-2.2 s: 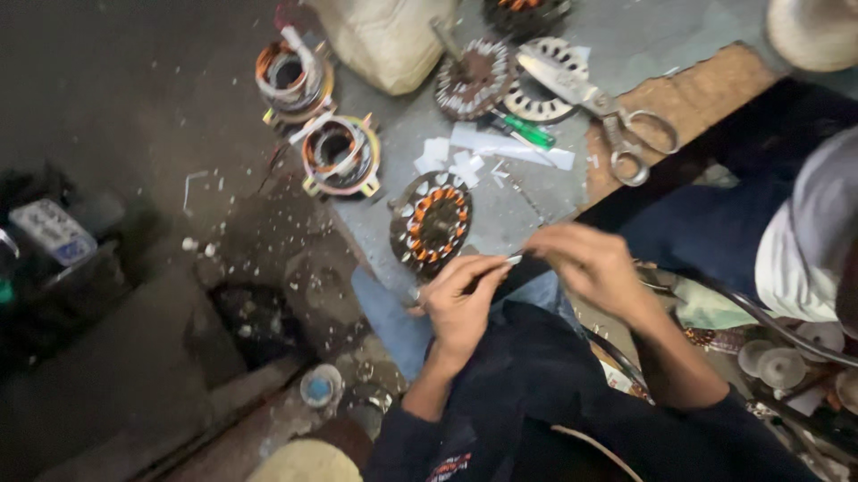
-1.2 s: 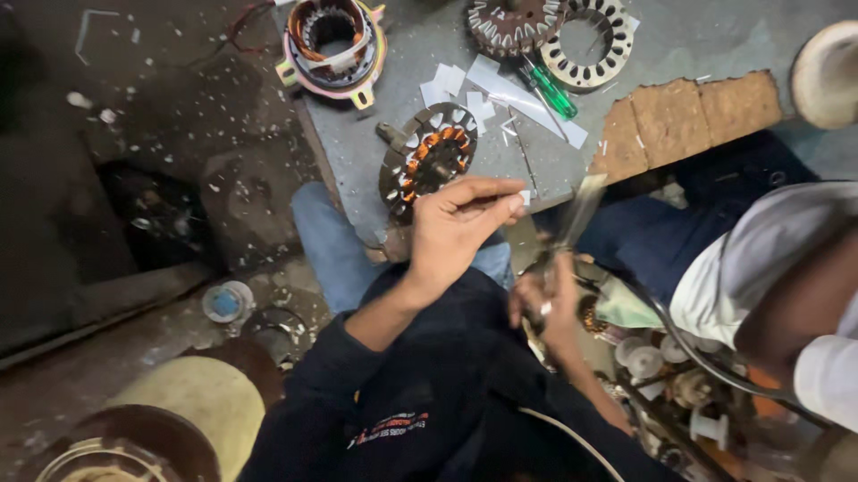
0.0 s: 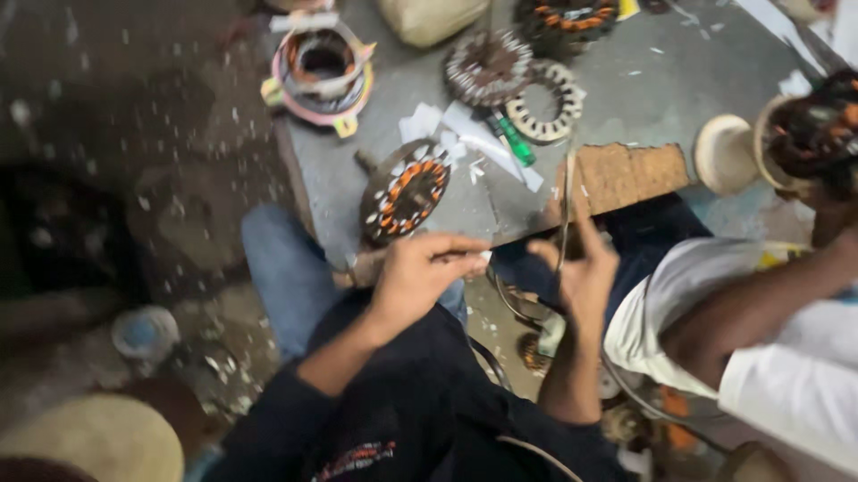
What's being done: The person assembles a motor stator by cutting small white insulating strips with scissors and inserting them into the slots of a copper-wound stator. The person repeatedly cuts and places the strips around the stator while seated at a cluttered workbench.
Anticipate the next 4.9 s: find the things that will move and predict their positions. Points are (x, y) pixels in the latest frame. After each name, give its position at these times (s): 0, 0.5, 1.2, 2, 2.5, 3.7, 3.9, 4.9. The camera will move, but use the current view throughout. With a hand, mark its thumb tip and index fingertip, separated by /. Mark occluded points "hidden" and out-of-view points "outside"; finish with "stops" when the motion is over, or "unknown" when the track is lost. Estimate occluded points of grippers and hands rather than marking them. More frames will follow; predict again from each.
large metal scissors: (564, 221) (569, 141) (573, 148) stops
copper-wound stator with shaft: (406, 193) (406, 193) (406, 193) (406, 193) (389, 185) (378, 205) (380, 206) (401, 194)
small white insulating strip: (484, 256) (445, 272) (468, 262) (403, 248) (368, 191) hidden hidden hidden
left hand: (478, 261)/(484, 245) (437, 263)/(443, 263) (456, 272)/(456, 257) (382, 255)/(384, 240) (358, 201)/(365, 175) (347, 213)/(341, 179) (349, 199)/(339, 179) (430, 245)/(427, 232)
right hand: (524, 246)/(564, 203) (561, 198)/(576, 158) (470, 273)/(474, 257) (413, 248)/(415, 231) (377, 196)/(379, 182) (499, 185)/(503, 172) (453, 194)/(460, 175) (516, 238)/(519, 219)

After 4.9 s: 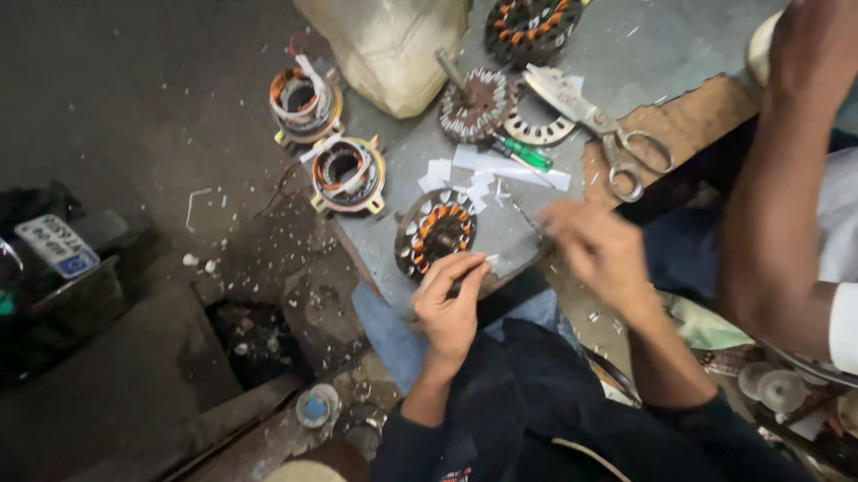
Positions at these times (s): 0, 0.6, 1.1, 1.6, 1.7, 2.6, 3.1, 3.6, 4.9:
large metal scissors: (599, 125) (620, 141) (564, 287) (560, 270) (563, 268) (582, 123) (594, 133) stops
copper-wound stator with shaft: (437, 234) (437, 234) (437, 234) (437, 234) (437, 234) (437, 234) (437, 234) (437, 234) (416, 235)
small white insulating strip: (491, 260) (501, 259) (513, 235) (504, 241) (506, 242) (521, 284) (528, 271) (537, 265) (408, 236)
left hand: (484, 266)/(476, 256) (492, 266)/(488, 252) (515, 238)/(507, 215) (512, 242)/(505, 215) (513, 244)/(507, 217) (508, 279)/(515, 272) (513, 272)/(518, 264) (522, 277)/(524, 266) (401, 247)/(402, 227)
right hand: (566, 231)/(559, 212) (628, 195)/(651, 146) (566, 356)/(557, 274) (539, 328)/(546, 276) (537, 323)/(546, 277) (605, 176)/(597, 123) (533, 280)/(540, 255) (543, 273)/(547, 261) (417, 238)/(409, 226)

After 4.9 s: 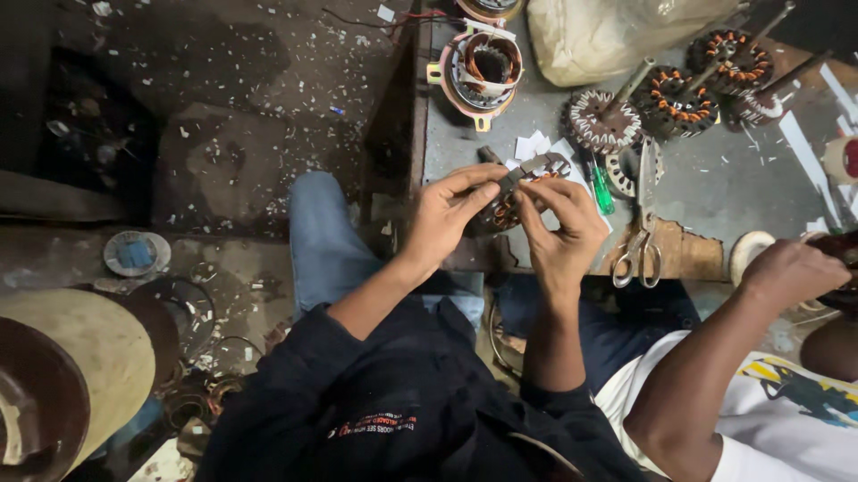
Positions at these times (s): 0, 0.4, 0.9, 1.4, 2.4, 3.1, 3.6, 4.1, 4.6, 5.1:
large metal scissors: (643, 214) (643, 214) (643, 214) (643, 214) (643, 214) (643, 214) (643, 214) (642, 233) (649, 272) (527, 314)
copper-wound stator with shaft: (520, 190) (525, 187) (522, 190) (523, 191) (520, 198) (508, 214) (538, 208) stops
small white insulating strip: hidden hidden hidden hidden hidden hidden (559, 240) (546, 269) (546, 264) (566, 262)
left hand: (493, 189)/(503, 173) (497, 185)/(510, 171) (495, 185)/(508, 170) (495, 186)/(507, 171) (495, 205)/(498, 173) (498, 193)/(494, 171) (514, 253)/(514, 226) (534, 268)/(540, 258) (537, 266)/(543, 250) (567, 263)/(573, 238)
right hand: (519, 194)/(530, 180) (518, 185)/(530, 179) (528, 191)/(539, 182) (522, 188)/(534, 179) (529, 226)/(535, 195) (551, 227)/(547, 205) (566, 250)/(573, 243) (636, 283)/(654, 267) (629, 286)/(665, 268) (510, 361)/(520, 296)

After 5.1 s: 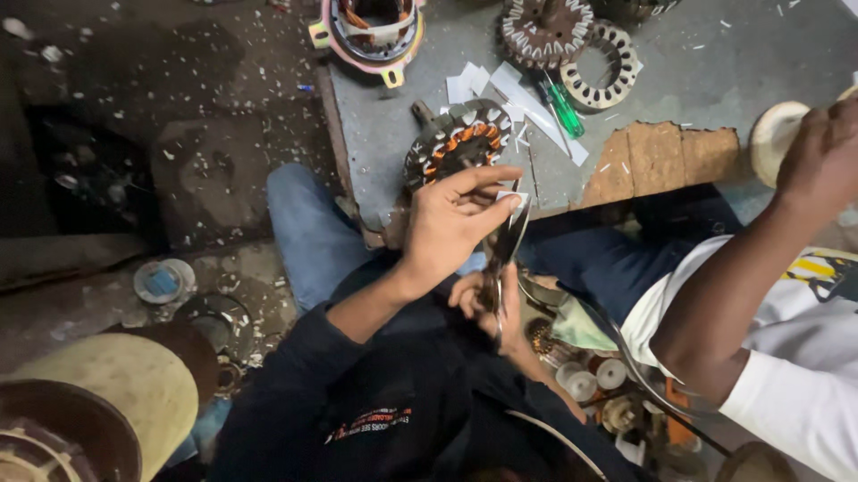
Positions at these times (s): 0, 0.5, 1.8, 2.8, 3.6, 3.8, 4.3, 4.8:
large metal scissors: (499, 261) (516, 244) (615, 116) stops
copper-wound stator with shaft: (459, 146) (459, 146) (459, 146) (459, 146) (455, 147) (452, 149) (463, 178) (473, 197)
small white insulating strip: (512, 201) (514, 202) (508, 235) (480, 231) (492, 179) (470, 171) (467, 175) (472, 200)
left hand: (513, 201)/(515, 171) (517, 206)/(525, 178) (502, 222)/(510, 219) (477, 238)/(472, 233) (422, 141)/(420, 111) (421, 151)/(429, 126) (445, 196)/(444, 166) (460, 216)/(460, 189)
right hand: (482, 316)/(489, 243) (480, 281)/(497, 250) (578, 193)/(590, 167) (487, 240)/(489, 224) (498, 187)/(508, 174) (476, 180)/(486, 167) (471, 183)/(482, 172) (473, 220)/(531, 179)

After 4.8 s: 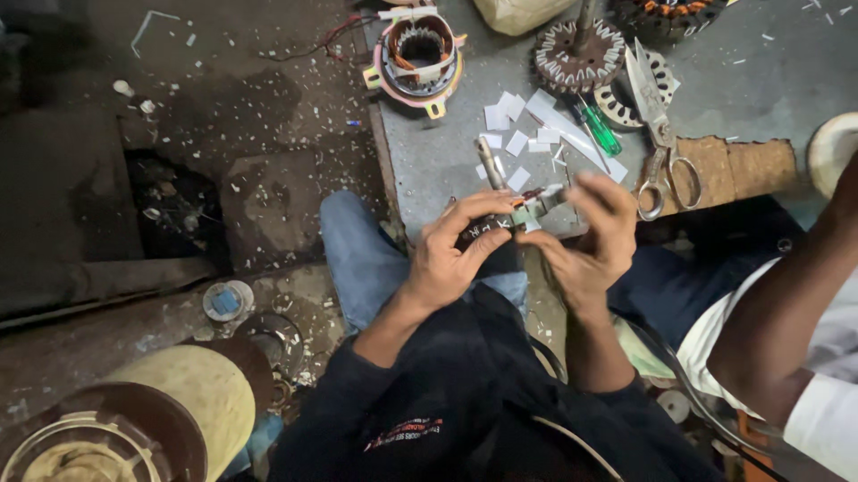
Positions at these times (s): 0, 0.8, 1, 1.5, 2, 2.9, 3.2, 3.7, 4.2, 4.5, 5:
large metal scissors: (661, 134) (661, 134) (661, 134) (661, 134) (661, 134) (666, 152) (650, 228) (553, 261) (550, 261) (584, 244) (656, 137)
copper-wound stator with shaft: (520, 214) (520, 226) (502, 222) (484, 192) (494, 179) (502, 174) stops
small white insulating strip: hidden hidden hidden (552, 137) (597, 201) (533, 226) (551, 220) (556, 218) (549, 212) (544, 223) (523, 270)
left hand: (508, 233)/(508, 208) (501, 275)/(511, 248) (474, 264)/(483, 238) (442, 192)/(452, 168) (484, 167)/(467, 143) (524, 230)/(529, 211) (537, 226)/(541, 207) (560, 219)/(563, 193) (554, 221)/(558, 190) (537, 232)/(539, 210) (517, 265)/(516, 263)
right hand: (521, 237)/(577, 195) (571, 213)/(576, 178) (522, 178)/(521, 147) (555, 155)/(574, 127) (584, 208)/(615, 186) (663, 196)/(697, 158) (602, 247)/(642, 221) (532, 323)/(542, 253) (519, 298)/(535, 269) (540, 282)/(577, 229) (618, 181)/(678, 123)

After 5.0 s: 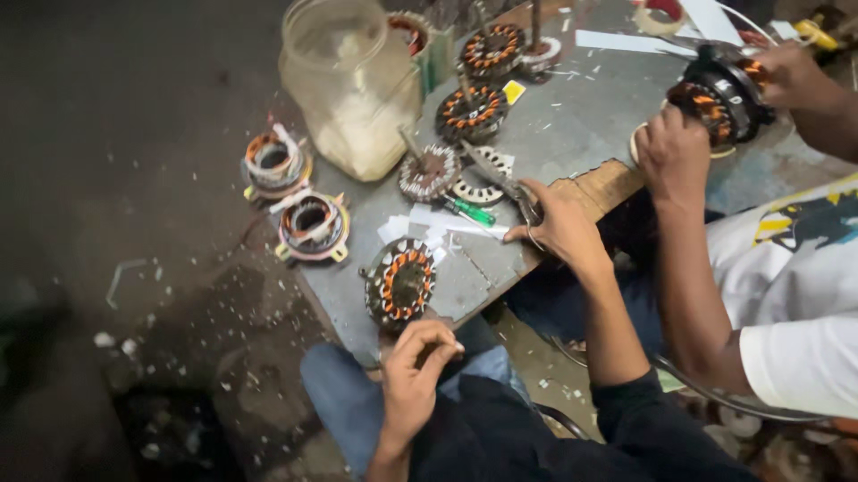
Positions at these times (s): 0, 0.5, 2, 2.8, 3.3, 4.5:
small white insulating strip: (459, 348) (465, 335) (379, 280) (373, 278) hidden hidden
left hand: (451, 346)/(450, 345) (456, 329)/(459, 327) (367, 292)/(367, 275) (369, 293)/(373, 274) (378, 298)/(369, 275) (472, 333)/(452, 302)
right hand: (507, 239)/(524, 180) (502, 296)/(493, 277) (386, 285)/(384, 272) (383, 280)/(384, 269) (437, 262)/(430, 252) (486, 322)/(478, 310)

